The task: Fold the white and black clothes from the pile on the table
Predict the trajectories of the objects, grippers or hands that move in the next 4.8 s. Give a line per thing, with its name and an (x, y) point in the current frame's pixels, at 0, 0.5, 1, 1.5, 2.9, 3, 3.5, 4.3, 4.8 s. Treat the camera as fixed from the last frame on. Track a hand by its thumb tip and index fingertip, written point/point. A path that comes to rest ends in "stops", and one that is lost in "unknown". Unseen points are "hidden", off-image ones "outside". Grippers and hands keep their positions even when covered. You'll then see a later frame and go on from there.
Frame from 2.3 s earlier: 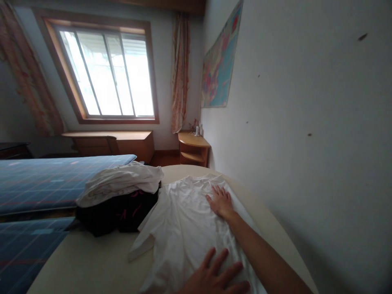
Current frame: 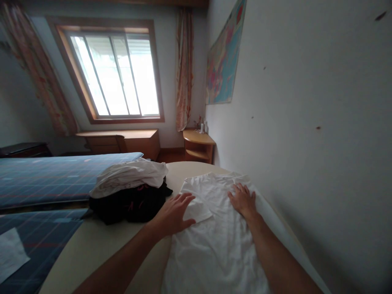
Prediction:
white T-shirt: (213, 230) (213, 234) (216, 234) (218, 235) (212, 233) (211, 232) (219, 231) (232, 220) (227, 217)
left hand: (193, 221)/(196, 200) (161, 236)/(172, 231) (184, 228)/(187, 223) (174, 226)/(179, 214) (172, 226)/(185, 215) (173, 226)/(184, 216) (173, 226)/(182, 216) (171, 225)/(181, 217) (168, 218)/(168, 221)
right hand: (230, 192)/(234, 185) (203, 212)/(206, 212) (213, 188)/(213, 188) (219, 194)/(216, 190) (186, 178)/(188, 177) (187, 181)/(189, 176) (212, 191)/(216, 193) (185, 209)/(189, 194) (179, 205)/(184, 191)

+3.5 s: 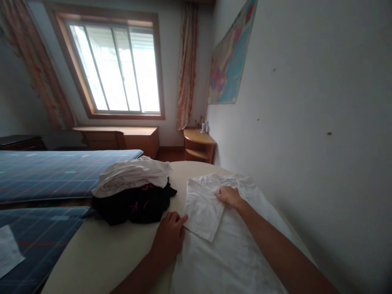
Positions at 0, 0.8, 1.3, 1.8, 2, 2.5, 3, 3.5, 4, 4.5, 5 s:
white T-shirt: (224, 234) (238, 223) (232, 220) (228, 218) (229, 217) (240, 238) (243, 242) (214, 229) (202, 214) (204, 232) (210, 235)
left hand: (179, 228)/(188, 218) (176, 227)/(186, 219) (173, 220)/(173, 223) (181, 221)/(183, 222) (186, 230)/(191, 230) (226, 237)/(231, 232) (231, 261)/(230, 230) (201, 234)/(205, 213) (192, 211)/(196, 198) (176, 258)/(175, 237) (163, 263)/(172, 239)
right hand: (216, 192)/(220, 195) (190, 210)/(193, 195) (184, 206)/(188, 191) (177, 202)/(185, 191) (186, 201)/(185, 190) (219, 193)/(211, 185) (227, 220)/(224, 202) (203, 205)/(204, 191) (195, 190)/(198, 181) (197, 207)/(197, 199) outside/(173, 292)

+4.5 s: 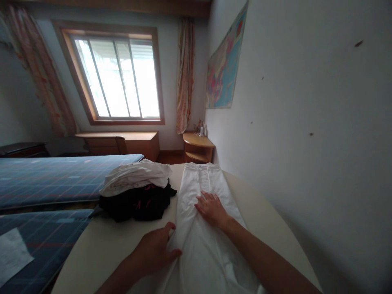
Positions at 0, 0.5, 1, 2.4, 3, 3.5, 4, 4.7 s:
white T-shirt: (202, 227) (207, 227) (212, 229) (205, 220) (204, 218) (204, 213) (207, 223) (215, 219)
left hand: (176, 250)/(176, 232) (165, 251)/(173, 231) outside/(204, 260) (215, 288)/(224, 270) (215, 291)/(228, 273) (212, 268)/(225, 255) unknown
right hand: (196, 205)/(196, 197) outside/(174, 279) outside (208, 195)/(207, 191) (210, 191)/(208, 188) (207, 194)/(210, 186) (207, 201)/(210, 195) (211, 182)/(212, 181)

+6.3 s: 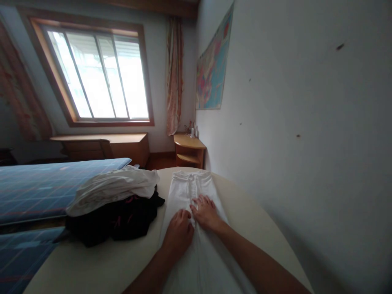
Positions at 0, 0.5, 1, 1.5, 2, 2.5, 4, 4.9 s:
white T-shirt: (200, 235) (198, 229) (199, 226) (197, 238) (191, 223) (193, 234) (195, 260) (196, 264)
left hand: (187, 227)/(191, 222) (187, 224)/(191, 216) (195, 229)/(194, 213) (193, 227)/(193, 210) (182, 222)/(180, 207) (184, 229)/(183, 215) outside outside
right hand: (191, 204)/(193, 200) (187, 186)/(189, 189) (189, 187)/(187, 187) (192, 210)/(191, 202) (188, 198)/(187, 191) (204, 251)/(199, 236) outside outside

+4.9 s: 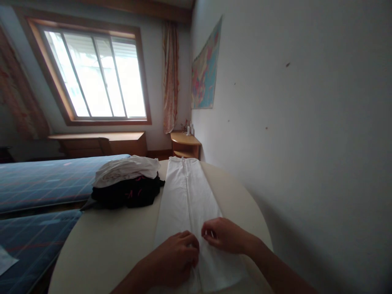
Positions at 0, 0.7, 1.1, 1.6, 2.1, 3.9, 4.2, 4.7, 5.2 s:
white T-shirt: (191, 212) (184, 212) (187, 209) (186, 208) (186, 208) (193, 213) (192, 214) (193, 214) (192, 227)
left hand: (186, 268)/(195, 270) (197, 270)/(205, 278) (197, 270)/(210, 253) (199, 274)/(214, 259) (199, 270)/(213, 264) (180, 270)/(179, 278) (172, 281)/(173, 278) outside/(174, 279) (161, 278)/(171, 274)
right hand: (208, 240)/(203, 241) (185, 202)/(188, 204) (187, 198)/(189, 195) (184, 186)/(188, 185) (184, 184)/(183, 178) (199, 280)/(193, 265) (201, 272)/(193, 258) unknown

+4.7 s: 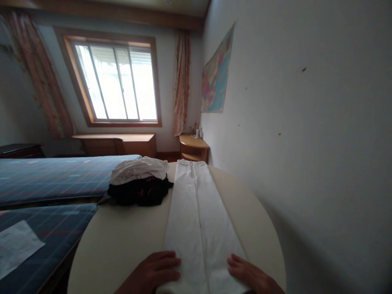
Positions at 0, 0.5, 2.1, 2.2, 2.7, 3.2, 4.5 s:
white T-shirt: (200, 217) (199, 231) (197, 236) (197, 236) (197, 236) (197, 236) (196, 219)
left hand: outside/(180, 280) (168, 276)/(177, 274) outside (184, 277)/(189, 274) (186, 251)/(192, 238) (186, 248)/(188, 243) (181, 183)/(182, 184)

